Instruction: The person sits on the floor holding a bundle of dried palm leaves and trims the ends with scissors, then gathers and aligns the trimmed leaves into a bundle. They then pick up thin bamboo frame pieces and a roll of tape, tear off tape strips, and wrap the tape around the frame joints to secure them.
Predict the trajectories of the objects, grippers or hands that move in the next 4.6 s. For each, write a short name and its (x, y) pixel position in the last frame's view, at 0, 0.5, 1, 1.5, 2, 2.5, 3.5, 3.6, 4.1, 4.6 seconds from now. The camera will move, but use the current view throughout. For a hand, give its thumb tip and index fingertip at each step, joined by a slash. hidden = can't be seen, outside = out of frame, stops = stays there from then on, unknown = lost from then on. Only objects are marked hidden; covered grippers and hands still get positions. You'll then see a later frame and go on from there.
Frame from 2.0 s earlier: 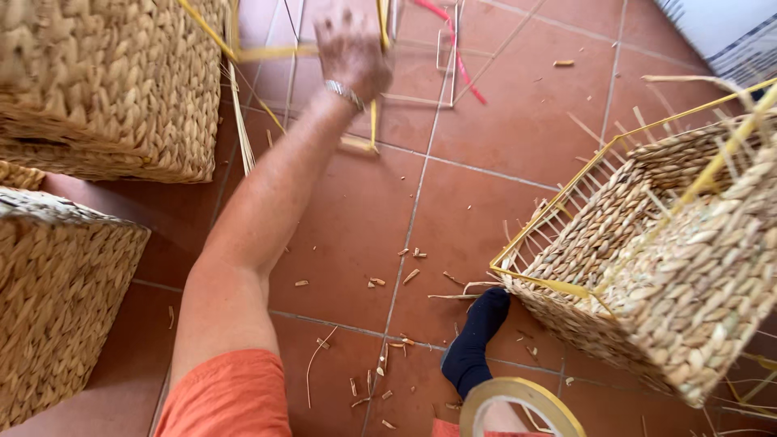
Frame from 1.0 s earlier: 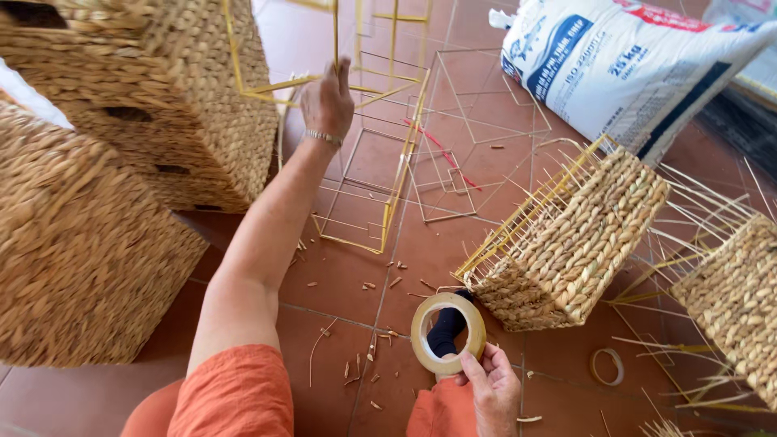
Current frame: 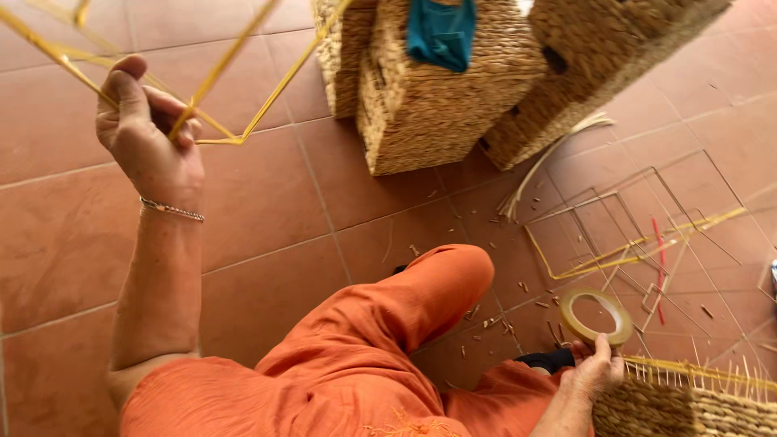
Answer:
large yellow tape roll: (595, 317) (560, 307) (539, 302) (540, 331) (546, 335) (547, 309) (552, 313) (551, 313) (561, 323) (572, 377)
fully yellow-taped wire box frame: (170, 67) (156, 152) (201, 185) (314, 196) stops
left hand: (111, 74)/(140, 67) (109, 170)/(122, 162) (179, 226)/(147, 241) (442, 233)/(457, 230) (525, 348)/(542, 331) (531, 353)/(546, 332) (529, 353)/(549, 346) (529, 353)/(549, 346) (536, 363)/(552, 342) (544, 348)/(559, 351)
right hand: (604, 332)/(604, 335) (571, 329)/(573, 329) (542, 337)/(548, 323) (543, 358)/(551, 342) (540, 356)/(551, 348) (549, 363)/(558, 357) (560, 370)/(569, 366) (559, 370)/(567, 365) (561, 376)/(565, 368) (590, 381)/(594, 368)

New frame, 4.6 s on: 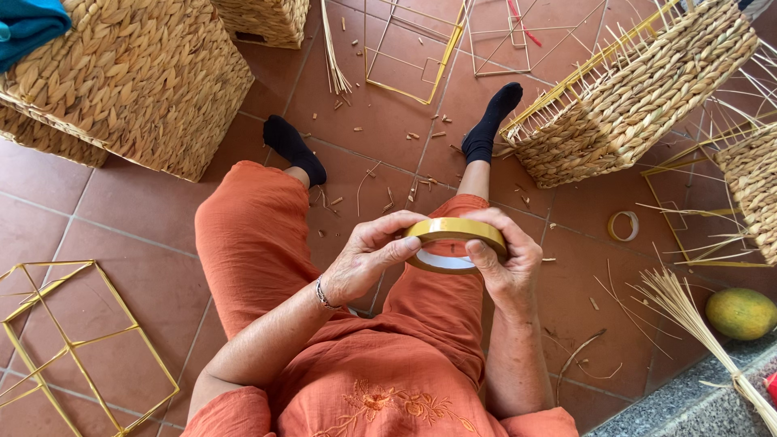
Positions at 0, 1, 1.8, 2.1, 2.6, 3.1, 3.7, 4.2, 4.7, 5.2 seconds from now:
large yellow tape roll: (454, 243) (466, 251) (463, 257) (468, 256) (466, 258) (466, 259) (469, 252) (469, 256) (469, 260) (463, 260)
left hand: (417, 240)/(433, 224) (420, 250)/(424, 232) (412, 244)/(416, 234) (420, 251)/(420, 239) (417, 258)/(423, 242) (416, 255)/(419, 244) (418, 247)/(426, 232) (403, 255)/(424, 239) (413, 264)/(420, 245) (416, 262)/(410, 255)
right hand: (465, 239)/(465, 217) (452, 255)/(471, 236) (447, 261)/(463, 243) (453, 261)/(469, 243) (449, 263)/(466, 245) (447, 264)/(463, 245) (455, 257)/(472, 240) (454, 262)/(468, 243) (453, 265)/(469, 247) (452, 265)/(462, 247)

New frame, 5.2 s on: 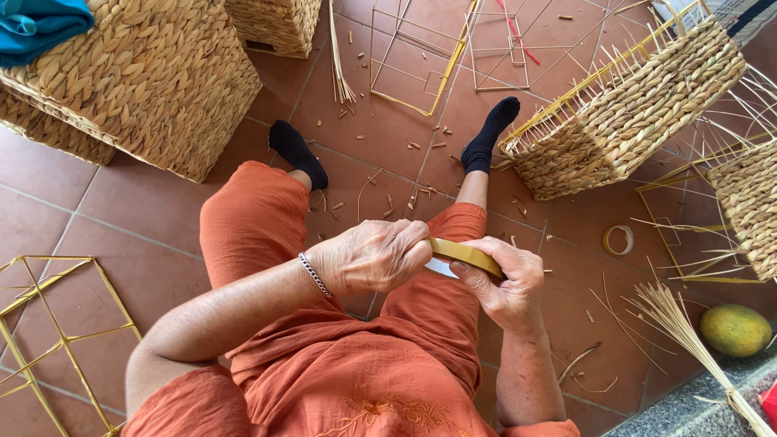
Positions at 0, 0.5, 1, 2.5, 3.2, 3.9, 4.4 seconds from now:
large yellow tape roll: (461, 259) (458, 259) (432, 236) (410, 248) stops
left hand: (416, 259)/(410, 252) (421, 249)/(424, 230) (414, 259)/(424, 228) (416, 259)/(416, 243) (412, 257)/(420, 238) stops
right hand: (451, 263)/(461, 247) (471, 265)/(474, 247) (452, 250)/(466, 237) (454, 243)/(449, 236) (446, 253)/(448, 240) (448, 249)/(447, 237) (456, 245)/(452, 235)

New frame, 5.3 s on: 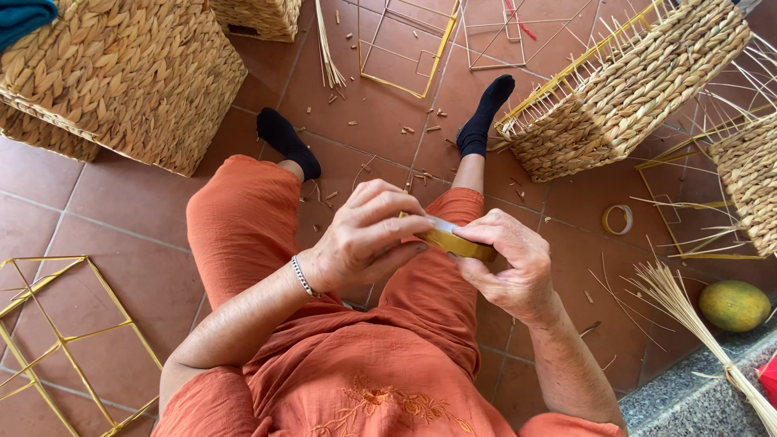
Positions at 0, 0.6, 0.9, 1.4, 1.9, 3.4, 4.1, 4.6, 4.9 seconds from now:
large yellow tape roll: (447, 238) (464, 260) (466, 263) (458, 260) (440, 235) (309, 136) (269, 144) (311, 205) (346, 209)
partly taped wire box frame: (408, 42) (408, 42) (408, 42) (408, 42) (408, 42) outside (412, 31) (436, 96) (456, 111)
left hand: (419, 247)/(428, 224) (411, 268)/(428, 242) (412, 271)/(428, 244) (414, 246)/(417, 238) (400, 206)/(402, 214) (301, 148)/(307, 152) (248, 156)/(256, 157) (279, 207)/(294, 211) (325, 212)/(332, 213)
right hand: (462, 250)/(462, 230) (458, 263)/(458, 243) (458, 265)/(456, 246) (448, 262)/(454, 246) (456, 247)/(459, 227) outside/(440, 0) outside/(485, 7) (604, 48)/(584, 52) (589, 106)/(576, 107)

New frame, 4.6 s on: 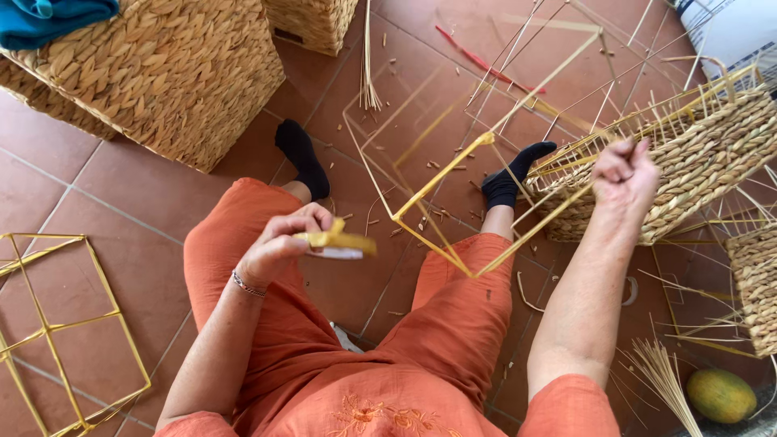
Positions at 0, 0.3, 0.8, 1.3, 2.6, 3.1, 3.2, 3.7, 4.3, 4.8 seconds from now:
large yellow tape roll: (336, 245) (374, 258) (399, 277) (397, 278) (365, 302) (369, 294) (368, 292) (375, 307) (365, 272) (370, 268)
partly taped wire box frame: (474, 146) (490, 163) (486, 183) (495, 188) (448, 176) (448, 187) (448, 187) (448, 187) (449, 180) (449, 180)
left hand: (305, 243)/(318, 247) (353, 259)/(358, 258) (380, 278)/(380, 277) (377, 278)/(379, 279) (344, 314)/(346, 309) (391, 331)/(374, 312) (393, 334)/(375, 315) (380, 341)/(366, 316) (384, 276)/(384, 262) (383, 275)/(386, 257)
right hand: (649, 136)/(630, 136) (622, 186)/(610, 185) (623, 214)/(582, 216) (548, 255)/(539, 249) (494, 237)/(475, 224) (488, 273)/(508, 255) (470, 287)/(470, 278) (437, 289)/(442, 289) (458, 243)/(463, 253) (460, 243)/(485, 237)

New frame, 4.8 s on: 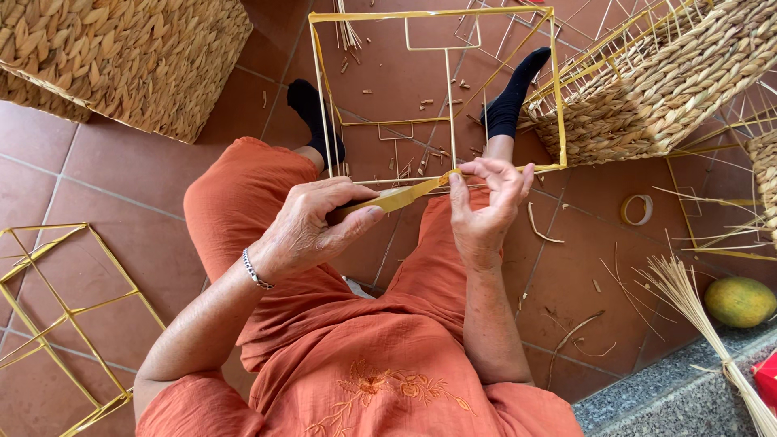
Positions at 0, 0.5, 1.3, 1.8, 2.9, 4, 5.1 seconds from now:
large yellow tape roll: (361, 209) (352, 202) (287, 188) (272, 191) (272, 171) (266, 187) (292, 200)
partly taped wire box frame: (435, 103) (434, 103) (436, 100) (436, 103) (437, 108) (433, 113) (413, 109)
left hand: (375, 215)/(376, 196) (368, 207)/(369, 189) (334, 185)/(304, 190) (323, 191)/(339, 175) (347, 188)/(341, 179) (345, 180)/(343, 178) (284, 216)/(286, 205)
right hand: (456, 174)/(482, 163) (443, 178)/(446, 167) (445, 173)/(449, 168) (435, 176)/(445, 167) (446, 173)/(446, 163) (448, 171)/(450, 169) (346, 181)/(344, 177)

